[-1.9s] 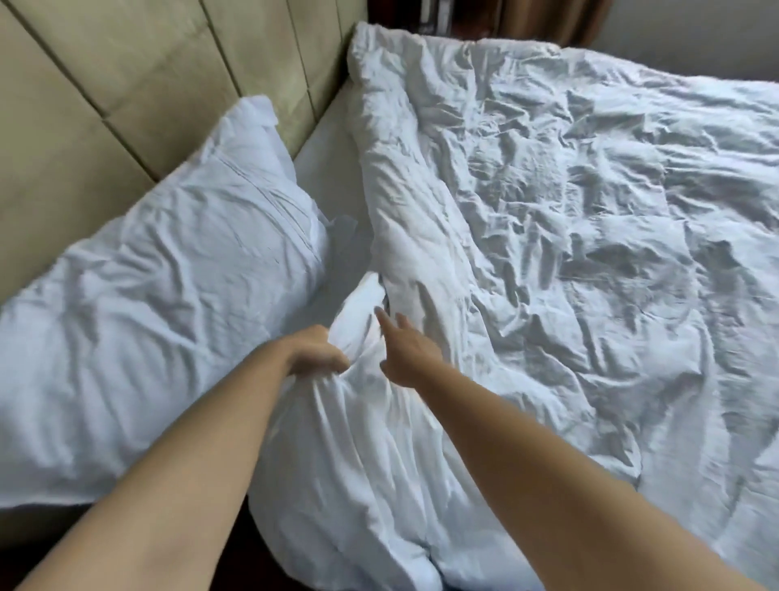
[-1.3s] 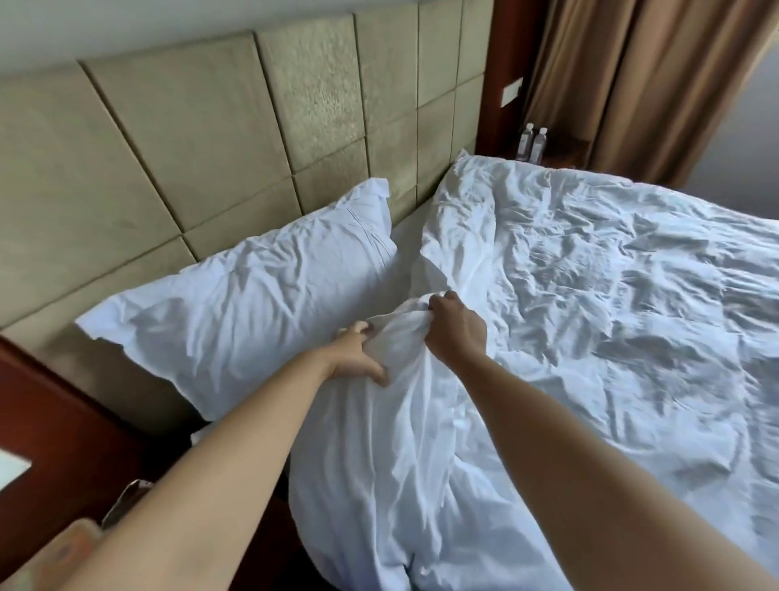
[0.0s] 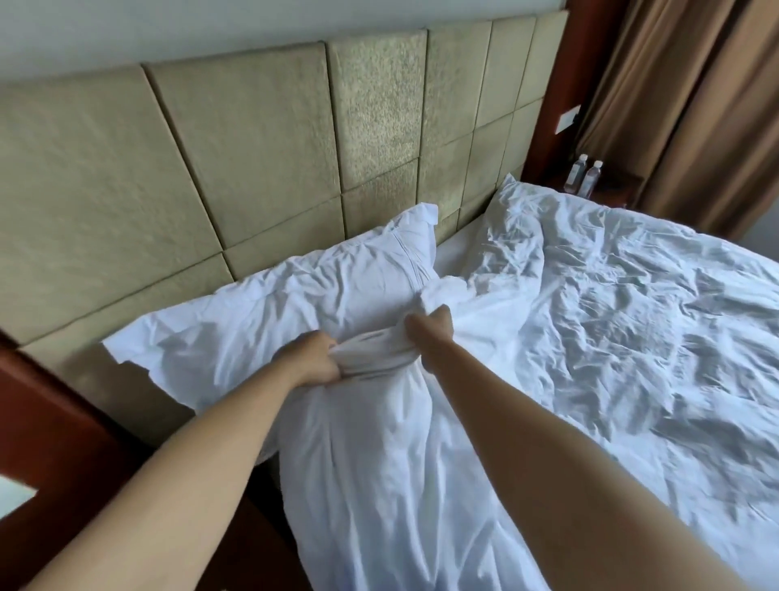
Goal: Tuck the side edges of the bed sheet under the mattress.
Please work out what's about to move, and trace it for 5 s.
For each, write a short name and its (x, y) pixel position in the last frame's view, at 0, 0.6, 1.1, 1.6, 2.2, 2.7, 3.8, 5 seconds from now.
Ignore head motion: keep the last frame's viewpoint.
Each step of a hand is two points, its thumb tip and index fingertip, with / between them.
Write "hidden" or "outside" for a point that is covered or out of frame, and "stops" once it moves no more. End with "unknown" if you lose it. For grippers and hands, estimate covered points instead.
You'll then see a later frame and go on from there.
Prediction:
white duvet: (609, 378) (487, 323) (504, 320) (553, 326) (547, 323) (531, 319) (531, 297) (551, 383)
left hand: (338, 375)/(333, 372) (255, 358)/(253, 353) (298, 333)/(294, 330) (309, 331)/(304, 329) (333, 329)/(327, 303) (370, 291)/(347, 291) (374, 310)/(389, 300) (293, 403)/(282, 358)
right hand: (412, 316)/(423, 314) (294, 315)/(323, 322) (328, 283)/(341, 274) (346, 288)/(356, 286) (368, 308)/(367, 299) (389, 298)/(391, 296) (448, 294)/(456, 305) (361, 381)/(379, 364)

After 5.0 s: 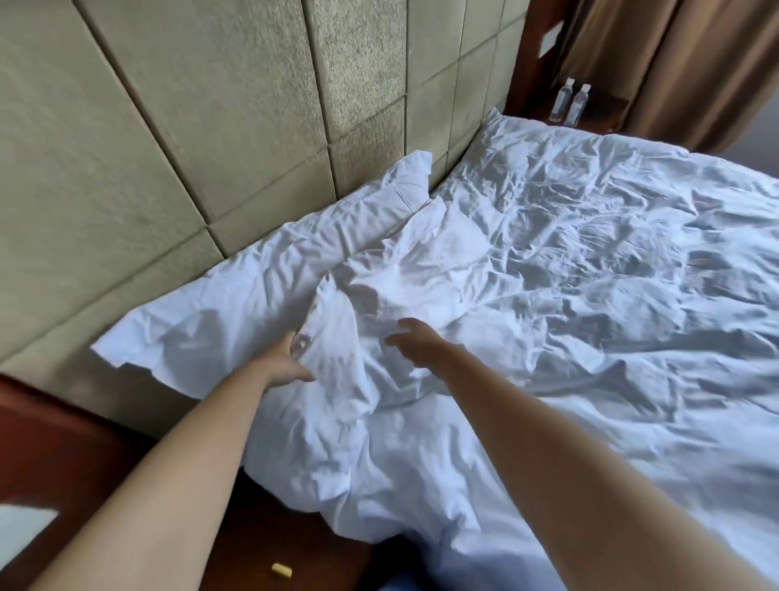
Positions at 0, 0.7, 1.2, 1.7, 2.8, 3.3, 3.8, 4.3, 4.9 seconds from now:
white duvet: (584, 317) (561, 359) (529, 353) (524, 384) outside outside outside outside (638, 287)
left hand: (316, 374)/(293, 329) (277, 480)/(244, 413) (294, 472)/(277, 403) (348, 404)/(355, 398) (273, 573)/(269, 579) outside outside (458, 461)/(437, 455) (411, 227)/(399, 233)
right hand: (385, 342)/(398, 322) (366, 469)/(380, 442) (352, 468)/(370, 446) (320, 473)/(365, 410) outside/(356, 581) outside outside (586, 432)/(579, 413) (471, 214)/(491, 186)

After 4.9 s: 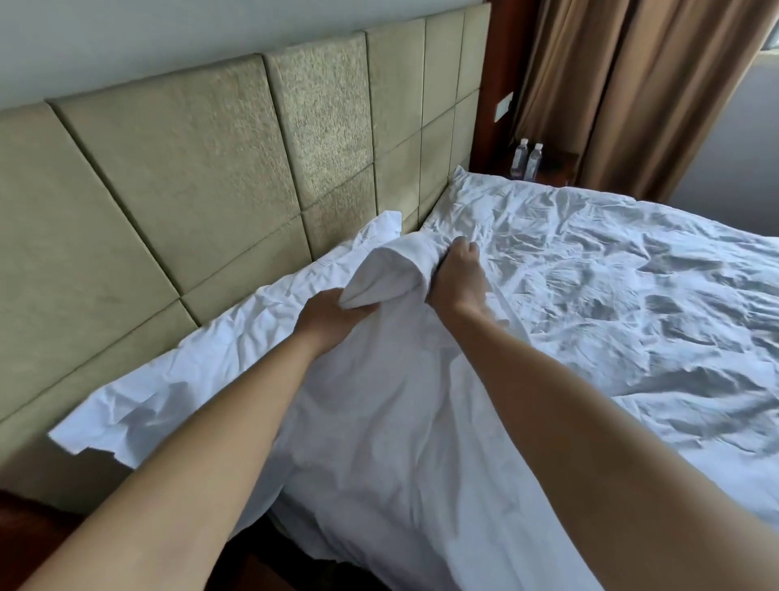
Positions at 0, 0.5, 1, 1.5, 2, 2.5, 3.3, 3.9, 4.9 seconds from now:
white duvet: (596, 353) (541, 323) (522, 307) (514, 309) (525, 319) (531, 319) (506, 294) (509, 322) (722, 448)
left hand: (379, 301)/(369, 306) (382, 359)/(374, 357) (383, 386)/(384, 381) (368, 365)/(349, 372) (396, 432)/(367, 429) (381, 441)/(375, 410) (314, 340)/(276, 353) (329, 392)/(317, 367) (528, 555)/(522, 511)
right hand: (436, 285)/(453, 258) (402, 365)/(411, 345) (439, 332)/(442, 325) (412, 338)/(418, 316) (417, 382)/(423, 344) (428, 346)/(422, 349) (405, 253)/(399, 252) (393, 359)/(380, 318) (600, 587)/(588, 531)

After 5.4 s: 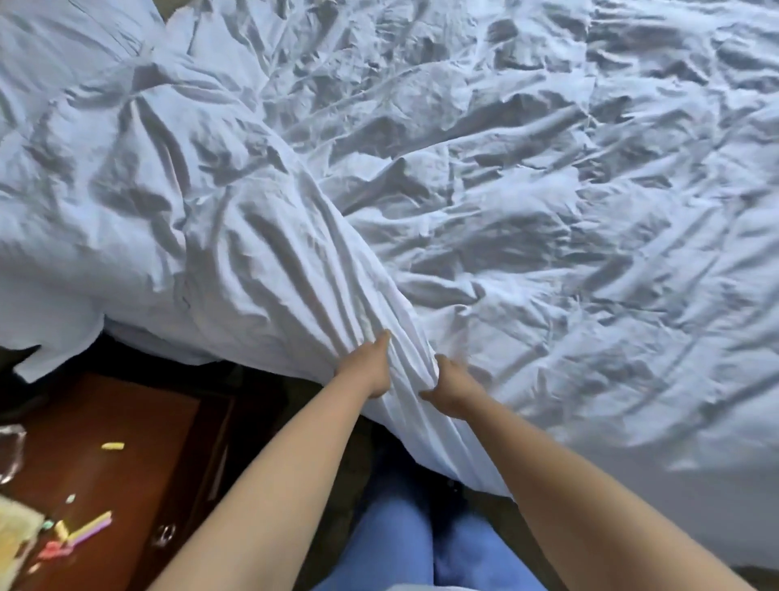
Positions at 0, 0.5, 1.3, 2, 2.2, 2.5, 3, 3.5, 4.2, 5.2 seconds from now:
white duvet: (475, 207) (451, 238) (531, 113) (487, 124) (487, 124) (487, 124) (446, 141) (429, 168) (439, 70) (509, 164)
left hand: (377, 368)/(387, 325) (389, 354)/(417, 328) (419, 104)/(421, 109) (384, 186)/(402, 165) (355, 168)/(369, 146) (270, 140)/(289, 137) (256, 147)/(278, 147) (281, 184)/(301, 152) outside (251, 76)/(260, 63)
right hand: (419, 391)/(437, 356) (427, 403)/(428, 397) (549, 130)/(546, 126) (463, 187)/(465, 166) (422, 162)/(421, 137) (339, 136)/(351, 116) (323, 148)/(327, 133) (342, 179)/(353, 148) outside (301, 88)/(312, 71)

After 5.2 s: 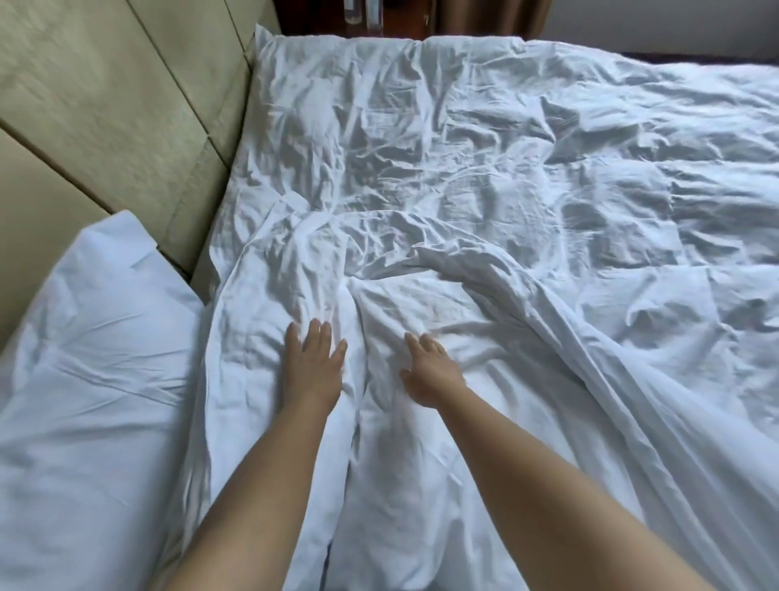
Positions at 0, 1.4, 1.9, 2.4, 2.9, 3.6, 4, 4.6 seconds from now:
white duvet: (511, 256) (511, 256) (511, 256) outside outside outside outside outside
left hand: (341, 362)/(343, 332) outside/(714, 560) outside outside outside outside outside outside
right hand: (406, 367)/(409, 331) outside outside outside outside outside outside outside

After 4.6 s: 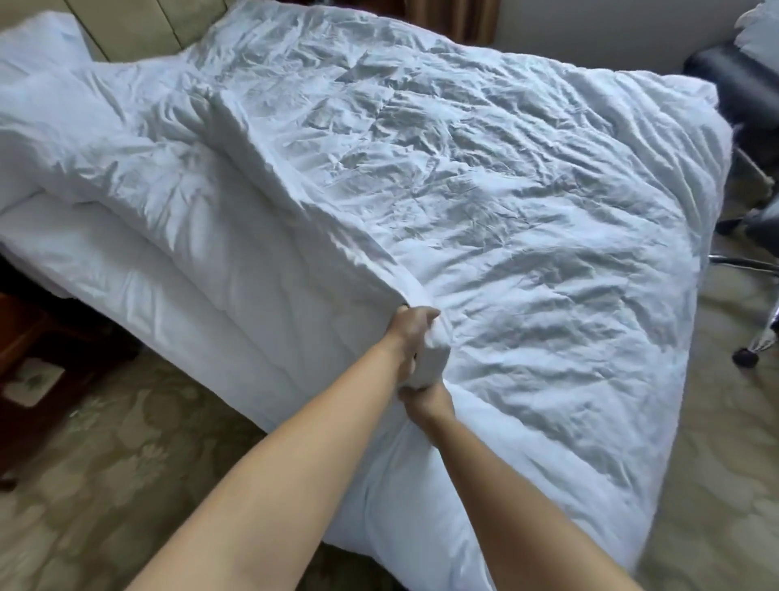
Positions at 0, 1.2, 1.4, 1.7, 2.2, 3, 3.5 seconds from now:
white duvet: (402, 219) (540, 271) (607, 254) (648, 197) (591, 174) (715, 96) outside
left hand: (433, 316)/(437, 321) (665, 520)/(606, 459) (740, 453)/(717, 433) outside/(750, 307) (700, 348)/(667, 331) outside outside
right hand: (390, 389)/(409, 367) (650, 521)/(600, 498) (710, 515)/(675, 476) (776, 382)/(709, 364) (662, 285)/(652, 308) (713, 189)/(670, 193) outside/(771, 130)

